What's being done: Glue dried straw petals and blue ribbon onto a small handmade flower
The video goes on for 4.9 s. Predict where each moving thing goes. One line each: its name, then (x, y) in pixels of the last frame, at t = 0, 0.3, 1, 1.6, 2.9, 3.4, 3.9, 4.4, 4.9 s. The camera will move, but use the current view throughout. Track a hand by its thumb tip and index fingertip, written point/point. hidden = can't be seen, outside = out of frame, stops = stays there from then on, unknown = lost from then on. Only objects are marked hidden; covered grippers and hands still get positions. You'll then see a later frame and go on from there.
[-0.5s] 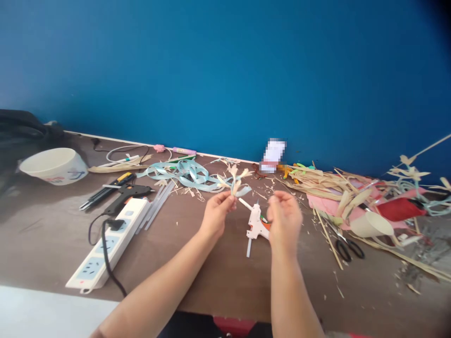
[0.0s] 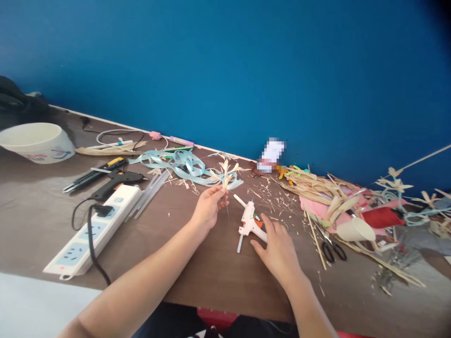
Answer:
small straw flower with blue ribbon: (225, 179) (225, 179) (234, 186) (237, 189) (240, 191) stops
white hot glue gun: (249, 222) (250, 221) (261, 225) (260, 224) (267, 216) (266, 215) (267, 215) (267, 215) (263, 218)
left hand: (229, 190)/(227, 190) (228, 190)/(226, 189) (236, 196)/(234, 197) (238, 199)/(238, 198) (241, 200)/(240, 201) (243, 202)/(243, 203) (243, 204)/(244, 200) stops
right hand: (258, 238)/(262, 216) (259, 233)/(255, 220) (267, 239)/(264, 225) (264, 237)/(261, 224) (267, 216)/(259, 220) (264, 217)/(257, 221) (264, 216)/(257, 221) (263, 218)/(258, 220) (259, 223)/(260, 231)

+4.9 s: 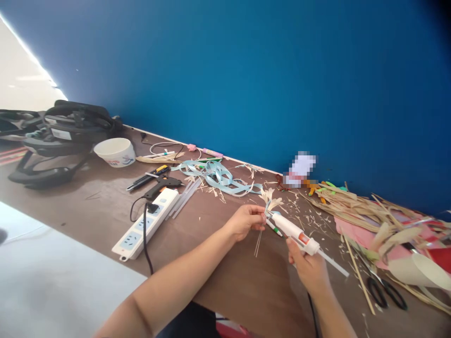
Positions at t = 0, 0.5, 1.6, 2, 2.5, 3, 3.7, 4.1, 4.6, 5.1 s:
white hot glue gun: (293, 234) (294, 240) (287, 251) (288, 249) (292, 246) (289, 247) (292, 247) (292, 249) (297, 250) (292, 251)
right hand: (287, 240)/(287, 248) (288, 247)/(292, 254) (290, 254)/(286, 248) (291, 251)/(287, 247) (294, 250)/(290, 248) (291, 251)/(289, 250) (294, 250)/(290, 249) stops

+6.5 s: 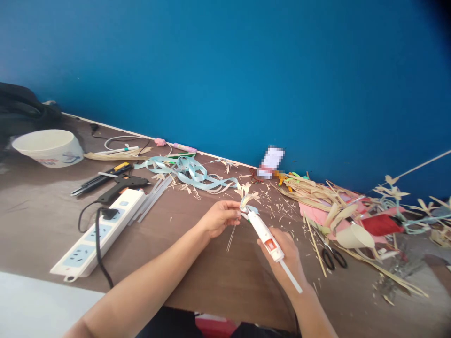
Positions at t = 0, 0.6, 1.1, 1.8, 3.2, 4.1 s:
small straw flower with blue ribbon: (244, 200) (245, 200) (237, 192) (244, 195) (246, 195) (240, 195)
white hot glue gun: (266, 237) (260, 235) (253, 233) (245, 236) stops
left hand: (244, 215)/(246, 209) (245, 216)/(247, 210) (239, 206)/(240, 200) (245, 212)/(247, 205) (246, 215)/(249, 208) (240, 201)/(239, 207)
right hand: (261, 240)/(263, 238) (260, 239)/(259, 239) (262, 245)/(258, 231) (248, 205)/(246, 212) (245, 213)/(240, 205) (239, 215)/(241, 215)

